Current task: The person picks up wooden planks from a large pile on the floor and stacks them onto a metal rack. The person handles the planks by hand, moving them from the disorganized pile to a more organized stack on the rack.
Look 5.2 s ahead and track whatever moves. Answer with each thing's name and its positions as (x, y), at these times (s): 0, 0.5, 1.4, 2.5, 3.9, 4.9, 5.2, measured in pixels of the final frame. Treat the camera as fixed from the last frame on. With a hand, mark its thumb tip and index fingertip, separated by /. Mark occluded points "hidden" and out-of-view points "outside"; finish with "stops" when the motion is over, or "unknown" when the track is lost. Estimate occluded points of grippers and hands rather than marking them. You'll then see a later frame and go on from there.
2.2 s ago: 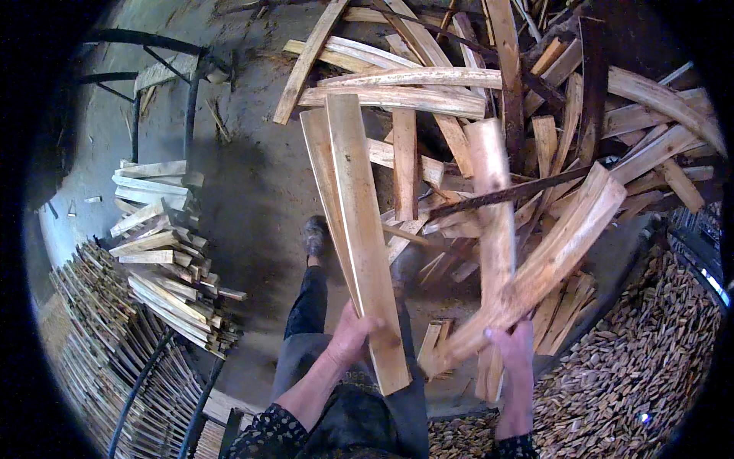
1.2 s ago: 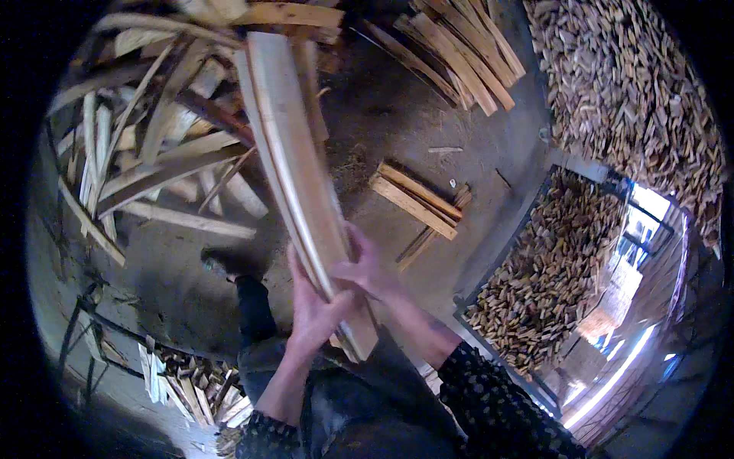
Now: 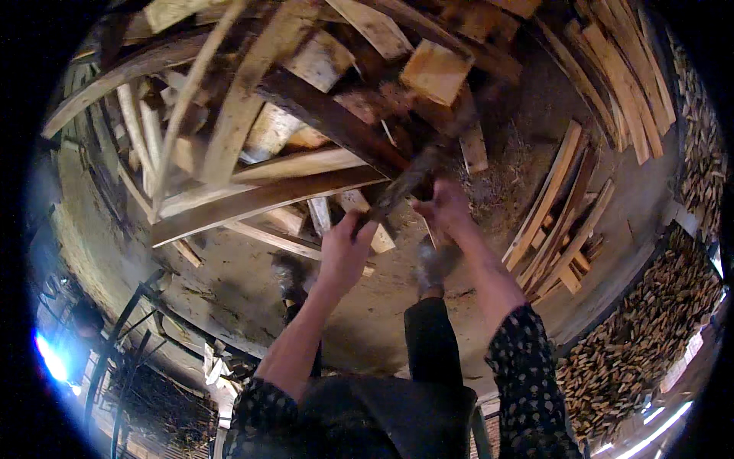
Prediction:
thin bark-edged stick: (419, 166) (211, 381) (236, 439) (102, 113) (102, 113) hidden hidden
reddish bark-covered slab: (338, 124) (461, 416) (188, 398) (223, 368) stops
long pale plank: (166, 229) (166, 229) (166, 229) (166, 229) (147, 281) (220, 421) (225, 420)
pair of thick pale planks: (181, 160) (181, 160) (181, 160) (181, 160) (139, 240) (196, 416) (195, 391)
left hand: (376, 226)/(366, 218) (304, 357)/(304, 351) (264, 424)/(267, 421) (147, 272)/(155, 268) (180, 326)/(190, 301) (241, 426)/(240, 409) (251, 429)/(243, 411)
right hand: (421, 204)/(431, 179) (491, 454)/(475, 428) (212, 385)/(208, 369) (249, 151)/(235, 124) (142, 239)/(164, 200) (212, 404)/(216, 395) (208, 377)/(215, 372)

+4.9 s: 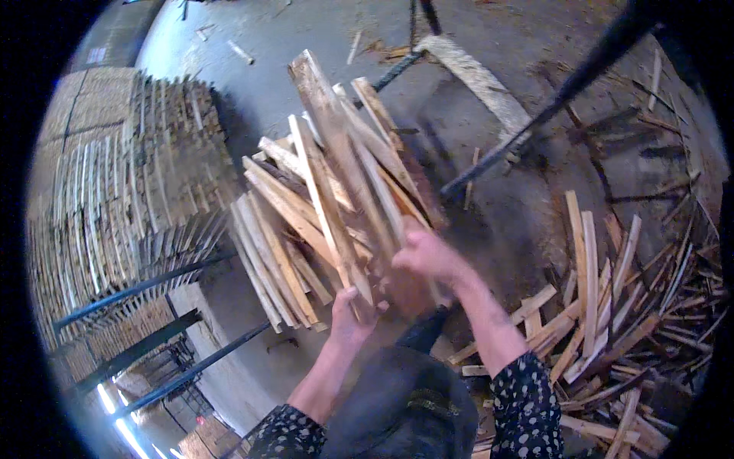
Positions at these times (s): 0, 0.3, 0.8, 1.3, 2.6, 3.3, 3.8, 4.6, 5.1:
long pale plank: (327, 212) (321, 214) (533, 323) outside (465, 433) (502, 437) (428, 440) stops
pair of thick pale planks: (356, 178) (416, 208) (446, 182) stops
wide tan plank: (630, 349) (630, 349) (630, 349) (630, 349) (567, 378) (476, 404) (461, 430) (456, 422) (456, 422)
brown knotty plank: hidden hidden hidden (539, 415) (539, 415) (539, 415) (539, 415) (525, 411) outside
left hand: (349, 291)/(366, 274) (323, 280)/(350, 260) (464, 418)/(468, 380) outside (548, 427)/(551, 416) (458, 440)/(457, 435) (445, 453)/(458, 446) (492, 422)/(494, 418) (476, 414)/(478, 409)
right hand: (402, 262)/(396, 244) (443, 268)/(435, 260) (476, 398)/(477, 380) outside outside/(420, 458) (486, 447)/(498, 447) (421, 441)/(421, 443) (519, 400)/(508, 395) outside

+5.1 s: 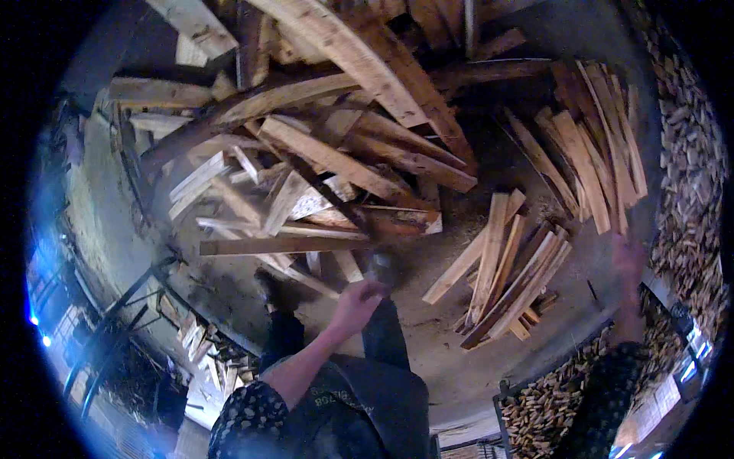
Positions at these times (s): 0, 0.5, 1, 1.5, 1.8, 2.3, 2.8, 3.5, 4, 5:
brown knotty plank: (608, 155) (575, 138) (575, 138) (575, 138) hidden hidden hidden hidden hidden hidden
narrow light plank: (333, 158) (333, 158) (389, 209) (245, 307) (238, 349) (230, 374) (190, 371) (190, 371) (187, 391) hidden
dark-faced tan plank: (284, 246) (284, 246) (284, 246) (284, 246) (284, 246) (266, 232) (207, 314) (232, 403) (240, 410) hidden
slim pale plank: (281, 227) (281, 227) (281, 227) (281, 227) (281, 227) (281, 227) (281, 227) (281, 227) (284, 249) (220, 384)
left hand: (378, 295)/(379, 286) (320, 265)/(324, 261) (328, 257)/(334, 254) (312, 336)/(332, 318) (222, 351)/(229, 345) (234, 384)/(236, 385) (255, 355)/(261, 335) (247, 395)/(253, 400) (260, 376)/(265, 376) (237, 318)/(237, 311)
right hand: (624, 231)/(630, 223) (403, 230)/(412, 194) (447, 265)/(455, 261) (350, 360)/(347, 335) (301, 270)/(295, 239) (306, 248)/(294, 221) (233, 345)/(236, 327) (313, 283)/(316, 270) (301, 282)/(306, 270) (252, 219)/(244, 199)

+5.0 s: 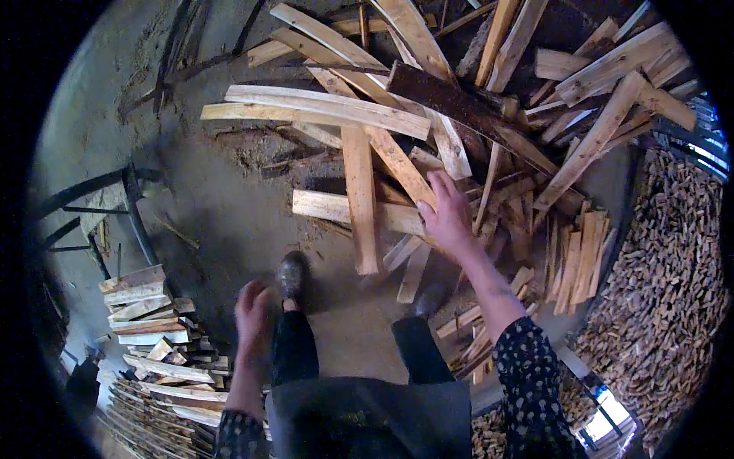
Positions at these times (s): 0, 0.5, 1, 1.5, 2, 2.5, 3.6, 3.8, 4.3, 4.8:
flat orange-tan plank: (360, 197) (356, 208) (330, 258) (339, 257) (334, 275) (300, 276) (302, 326) (410, 350) (576, 297) (596, 267)
tan plank with bark edge: (384, 143) (386, 235) (271, 159) (286, 141) (284, 156) (247, 300) (141, 300) (141, 300) hidden hidden
pair of long whitish planks: (319, 109) (319, 109) (319, 109) (310, 114) (302, 131) (248, 306) (152, 329) (152, 329) hidden hidden
pale plank with dark edge: hidden hidden hidden hidden hidden hidden (414, 244) (414, 244) (414, 244) (485, 201)
left hand: (265, 295)/(260, 285) (357, 281)/(353, 280) (353, 346)/(345, 346) (369, 347)/(359, 347) (361, 347)/(353, 343) (360, 384)/(353, 379) (310, 445)/(304, 435) (302, 438)/(290, 435) (478, 402)/(479, 389) (416, 245)/(408, 225)
right hand: (420, 204)/(427, 180) (407, 339)/(418, 318) (374, 222)/(368, 190) (359, 195)/(374, 136) (349, 217)/(366, 176) (363, 393)/(352, 351) (313, 360)/(308, 339) (373, 381)/(365, 361) (555, 329)/(556, 326) (484, 276)/(491, 263)

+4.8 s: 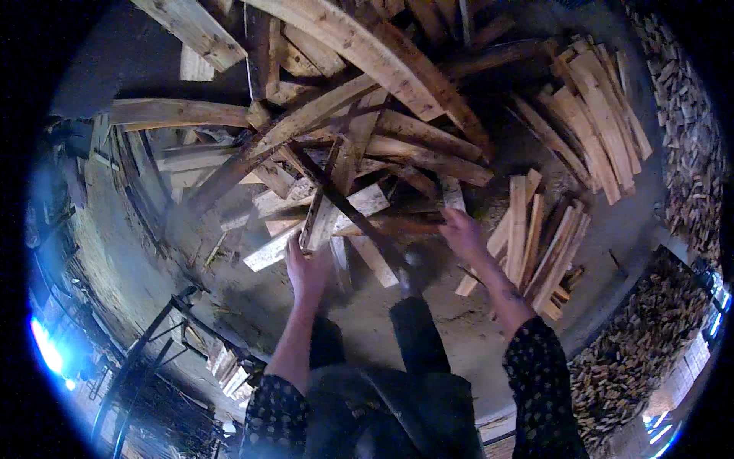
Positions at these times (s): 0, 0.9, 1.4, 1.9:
pale plank with dark edge: (342, 172) (347, 377) (418, 374) hidden
whitish speckled plank: (315, 227) (399, 339) (430, 329) (444, 303)
left hand: (321, 252)/(304, 240) (361, 419)/(361, 409) (381, 412)/(379, 392) (411, 402)/(410, 379)
right hand: (440, 226)/(442, 206) (424, 434)/(419, 415) (406, 454)/(413, 424) (440, 453)/(444, 432)

